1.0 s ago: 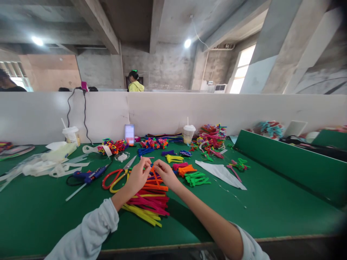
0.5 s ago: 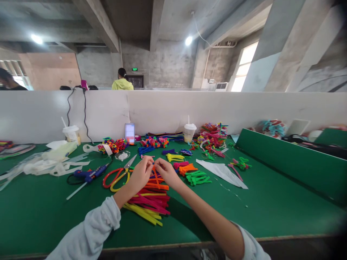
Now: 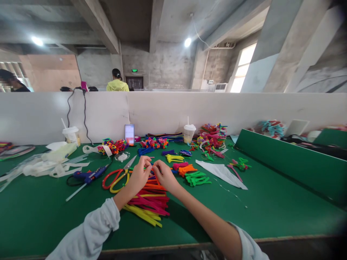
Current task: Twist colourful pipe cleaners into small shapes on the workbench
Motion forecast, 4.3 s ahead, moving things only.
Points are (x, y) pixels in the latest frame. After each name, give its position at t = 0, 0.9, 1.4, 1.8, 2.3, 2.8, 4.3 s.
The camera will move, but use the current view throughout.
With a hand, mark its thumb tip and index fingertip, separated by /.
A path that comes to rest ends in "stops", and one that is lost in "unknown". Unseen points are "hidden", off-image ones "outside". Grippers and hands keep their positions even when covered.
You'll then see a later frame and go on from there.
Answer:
orange pipe cleaner: (153, 172) (153, 176) (150, 166) (150, 167) (153, 165) (190, 167) hidden
left hand: (151, 165)/(151, 161) (152, 168)/(153, 172) (147, 163)/(148, 167) (149, 162)/(148, 167) (147, 161)/(146, 166) (144, 165)/(145, 170) (145, 176)/(145, 178)
right hand: (154, 166)/(156, 170) (154, 168)/(157, 172) (152, 167)/(154, 173) (152, 168)/(153, 173) (162, 163)/(160, 166) (193, 165)/(192, 169) (151, 177)/(149, 179)

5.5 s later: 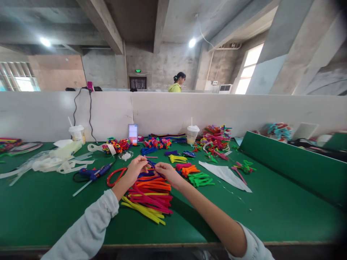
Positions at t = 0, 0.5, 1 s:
left hand: (148, 161)/(147, 162) (153, 163)/(151, 166) (153, 164)/(152, 167)

